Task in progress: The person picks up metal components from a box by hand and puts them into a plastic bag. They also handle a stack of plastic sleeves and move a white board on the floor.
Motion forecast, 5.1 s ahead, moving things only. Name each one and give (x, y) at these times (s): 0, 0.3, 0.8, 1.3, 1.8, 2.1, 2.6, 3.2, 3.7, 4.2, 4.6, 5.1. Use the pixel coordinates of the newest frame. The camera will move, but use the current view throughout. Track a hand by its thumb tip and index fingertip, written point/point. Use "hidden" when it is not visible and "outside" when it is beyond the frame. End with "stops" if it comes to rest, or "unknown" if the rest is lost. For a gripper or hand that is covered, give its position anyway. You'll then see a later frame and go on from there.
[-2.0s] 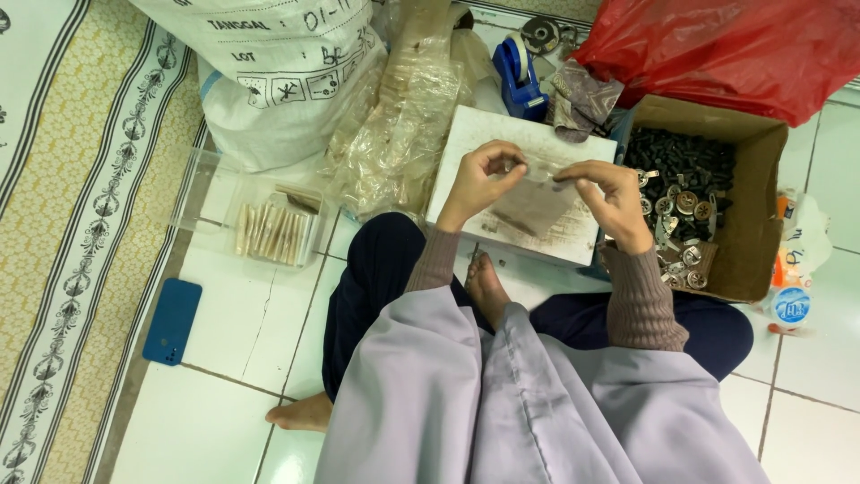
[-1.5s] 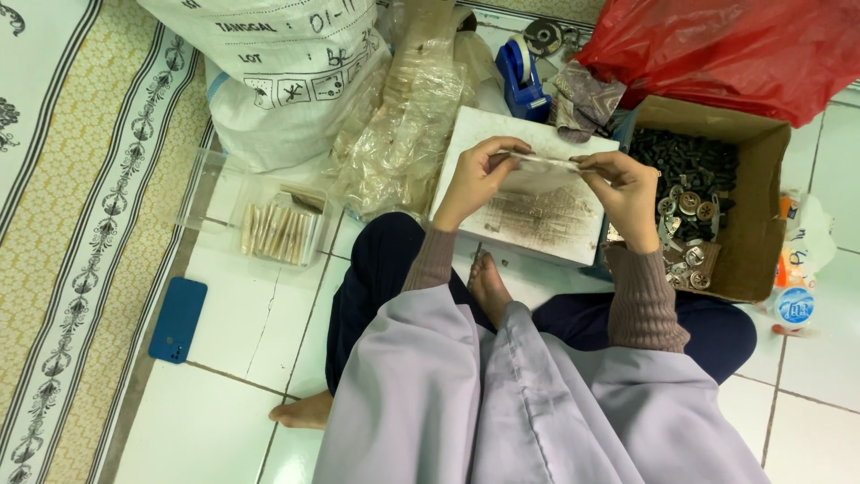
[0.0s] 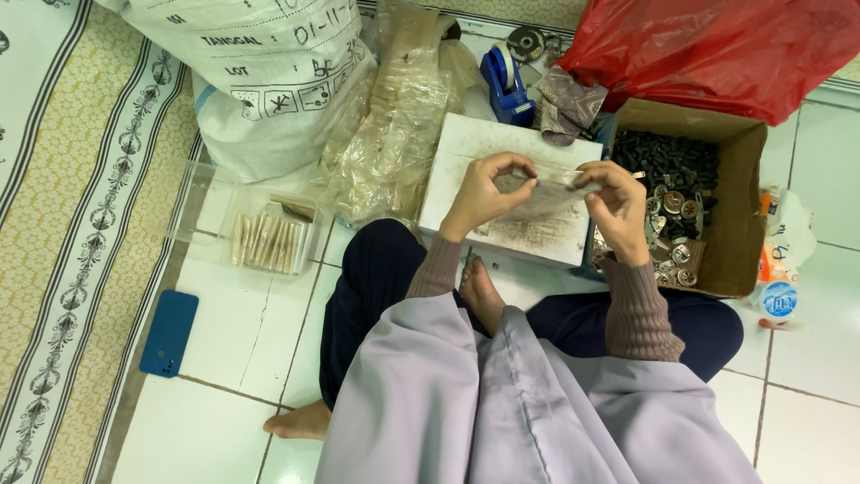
stack of clear plastic sleeves with cream edges: (552, 188) (548, 177) (540, 182) (542, 183) (546, 183) (539, 185) (547, 180) (537, 177) (541, 185) (530, 186) (539, 182) (552, 177)
left hand: (534, 183)/(537, 173) (541, 182)/(543, 156) (532, 190)/(534, 162) (539, 188)/(541, 162) (523, 164)/(547, 172) (536, 165)/(539, 185) (540, 166)/(548, 156) (528, 172)/(533, 154) (535, 178)/(547, 169) (516, 154)/(517, 171) (522, 171)/(542, 161) (537, 170)/(550, 156)
right hand: (582, 194)/(572, 184) (563, 181)/(569, 173) (563, 184)/(553, 187) (546, 191)/(566, 142) (570, 169)/(567, 159) (567, 166)/(550, 164) (564, 170)/(565, 160) (565, 181)/(549, 159) (553, 176)/(555, 160) (562, 171)/(542, 169) (569, 176)/(569, 155) (582, 166)/(585, 146)

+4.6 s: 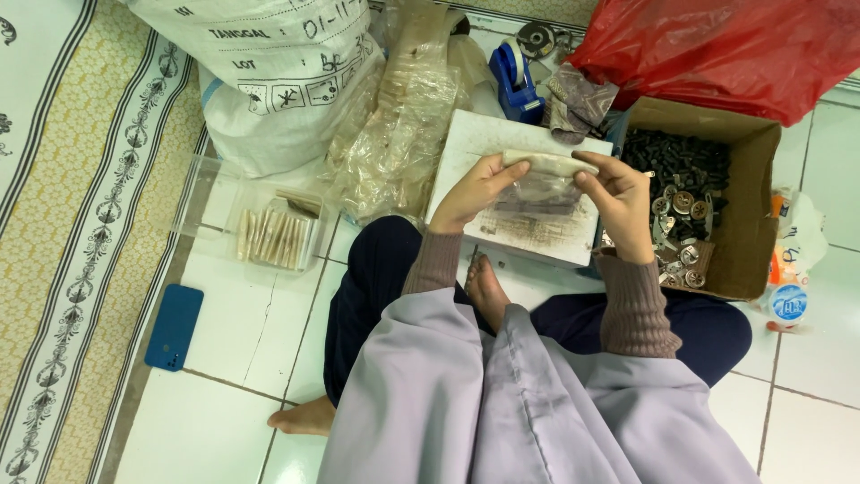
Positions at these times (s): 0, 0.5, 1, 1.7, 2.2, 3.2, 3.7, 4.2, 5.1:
stack of clear plastic sleeves with cream edges: (546, 179) (559, 174) (548, 180) (552, 184) (547, 182) (551, 175) (546, 176) (520, 172) (482, 163)
left hand: (529, 168)/(549, 158) (544, 167)/(558, 153) (545, 148)/(544, 173) (544, 168)/(544, 172) (550, 162)/(542, 170) (548, 163)/(546, 162) (526, 157)/(528, 162) (516, 162)/(509, 169) (480, 162)/(473, 165)
right hand: (577, 174)/(577, 152) (590, 163)/(594, 144) (584, 168)/(574, 164) (571, 177)/(571, 167) (569, 172)/(569, 165) (571, 168)/(566, 164) (568, 174)/(570, 168) (545, 164)/(543, 157) (528, 94)/(533, 97)

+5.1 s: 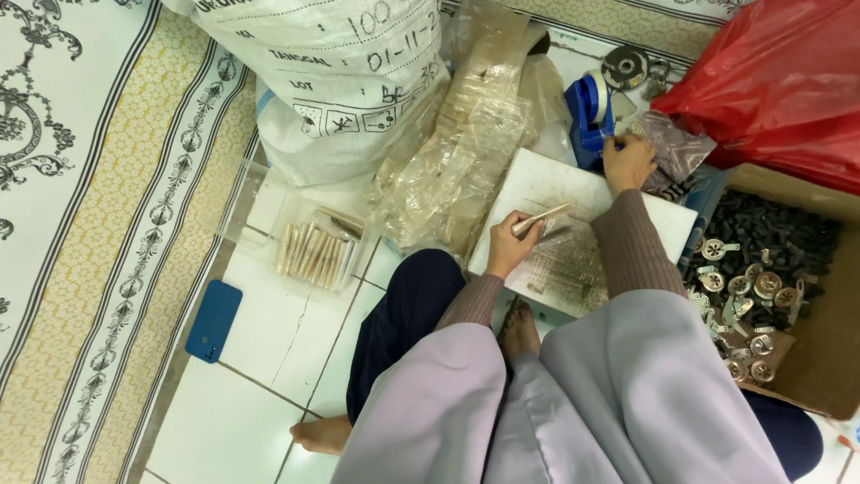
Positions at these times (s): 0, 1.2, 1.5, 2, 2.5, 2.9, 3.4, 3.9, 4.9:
stack of clear plastic sleeves with cream edges: (544, 225) (541, 225) (541, 225) (543, 232) (551, 247) (606, 303) (620, 314) (625, 314) (627, 333)
stained gray-purple cloth: (669, 147) (669, 145) (666, 142) (652, 169) (648, 191) stops
left hand: (543, 223)/(533, 225) (540, 222)/(532, 223) (540, 222)/(532, 223) (542, 228)/(534, 229) (549, 242)/(543, 241) (604, 305)/(607, 292) (602, 310)/(616, 291) (606, 312)/(622, 291) (612, 325)/(603, 336)
right hand: (609, 138)/(614, 141) (605, 172)/(623, 168) (615, 172)/(627, 169) (627, 224)/(626, 216) (630, 285)/(617, 277) (621, 322)/(616, 316) (622, 322)/(613, 321) (622, 319)/(615, 322) (654, 339)/(664, 348)

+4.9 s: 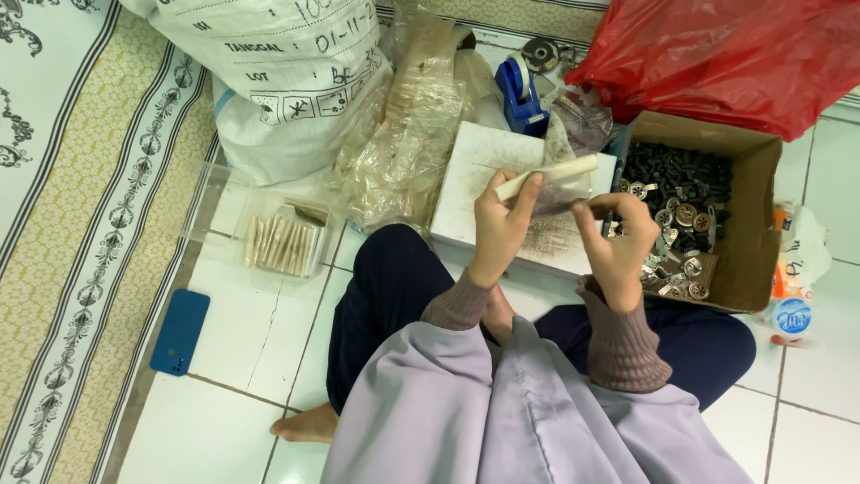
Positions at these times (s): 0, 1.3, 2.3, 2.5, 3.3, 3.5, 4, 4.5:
stack of clear plastic sleeves with cream edges: (550, 186) (554, 188) (317, 247) (314, 218) (303, 209) (314, 209) (302, 209) (294, 209)
left hand: (536, 178)/(534, 198) (538, 191)/(533, 174) (301, 245)/(294, 240) (284, 246)/(260, 240) (308, 244)/(287, 242) (307, 245)/(288, 242) (307, 243)/(287, 239) (317, 248)/(305, 242)
right hand: (576, 201)/(586, 208) (576, 187)/(575, 171) (321, 247)/(323, 249) (301, 225)/(308, 223) (313, 216)/(317, 205) (329, 214)/(335, 207) (310, 219)/(312, 200) (313, 230)/(309, 215)

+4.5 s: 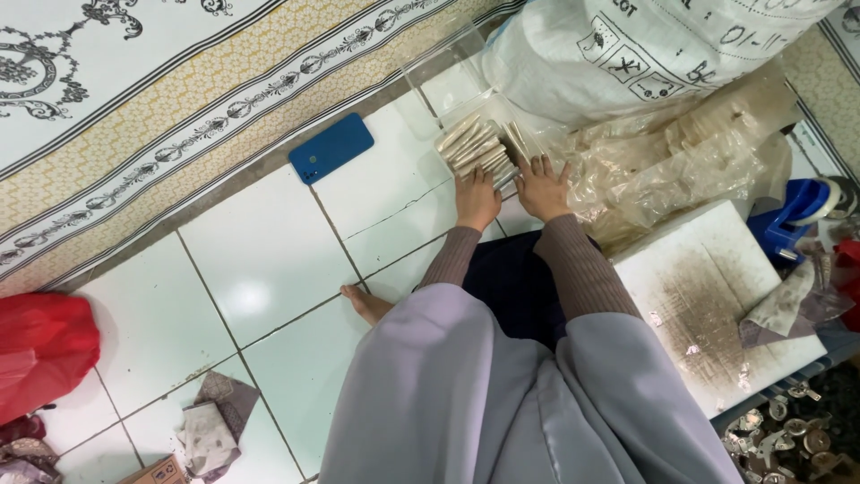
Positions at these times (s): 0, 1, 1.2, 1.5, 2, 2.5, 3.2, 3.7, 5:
stack of clear plastic sleeves with cream edges: (516, 144) (521, 160) stops
stained gray-purple cloth: (787, 298) (787, 298) (787, 298) (787, 298) (787, 308) (829, 300) (793, 281) stops
left hand: (499, 191)/(492, 175) (559, 206)/(541, 174) (617, 225)/(603, 189) (750, 317)/(749, 268) (737, 346)/(744, 327) (727, 345)/(735, 328) (764, 468)/(789, 460) (717, 427)/(738, 419) (813, 453)/(805, 440)
right hand: (516, 176)/(520, 158) (584, 202)/(612, 172) (644, 231)/(681, 205) (756, 321)/(807, 312) (740, 343)/(754, 340) outside (761, 457)/(786, 458) (720, 451)/(742, 452) outside

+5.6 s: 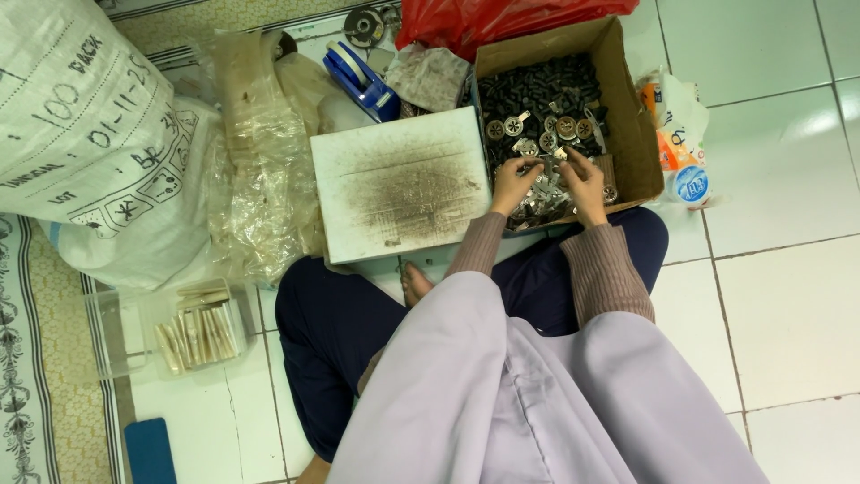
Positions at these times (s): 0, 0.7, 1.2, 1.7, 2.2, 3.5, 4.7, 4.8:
small silver metal component: (540, 164) (522, 172) (437, 190) (443, 192) (432, 191) (432, 191) hidden hidden
small silver metal component: hidden hidden hidden hidden hidden (538, 157) (429, 187) (427, 188)
left hand: (544, 165)/(542, 160) (515, 176)/(515, 170) (420, 198)/(416, 191) (433, 193)/(421, 182) (525, 195)/(528, 175) (534, 165)/(524, 154) (419, 188)/(407, 187) (434, 180)/(421, 175)
right hand: (557, 161)/(563, 146) (530, 176)/(531, 166) (449, 196)/(444, 189) (473, 176)/(471, 163) (531, 192)/(535, 183) (557, 163)/(562, 161) (445, 189)/(445, 184) (459, 172)/(461, 160)

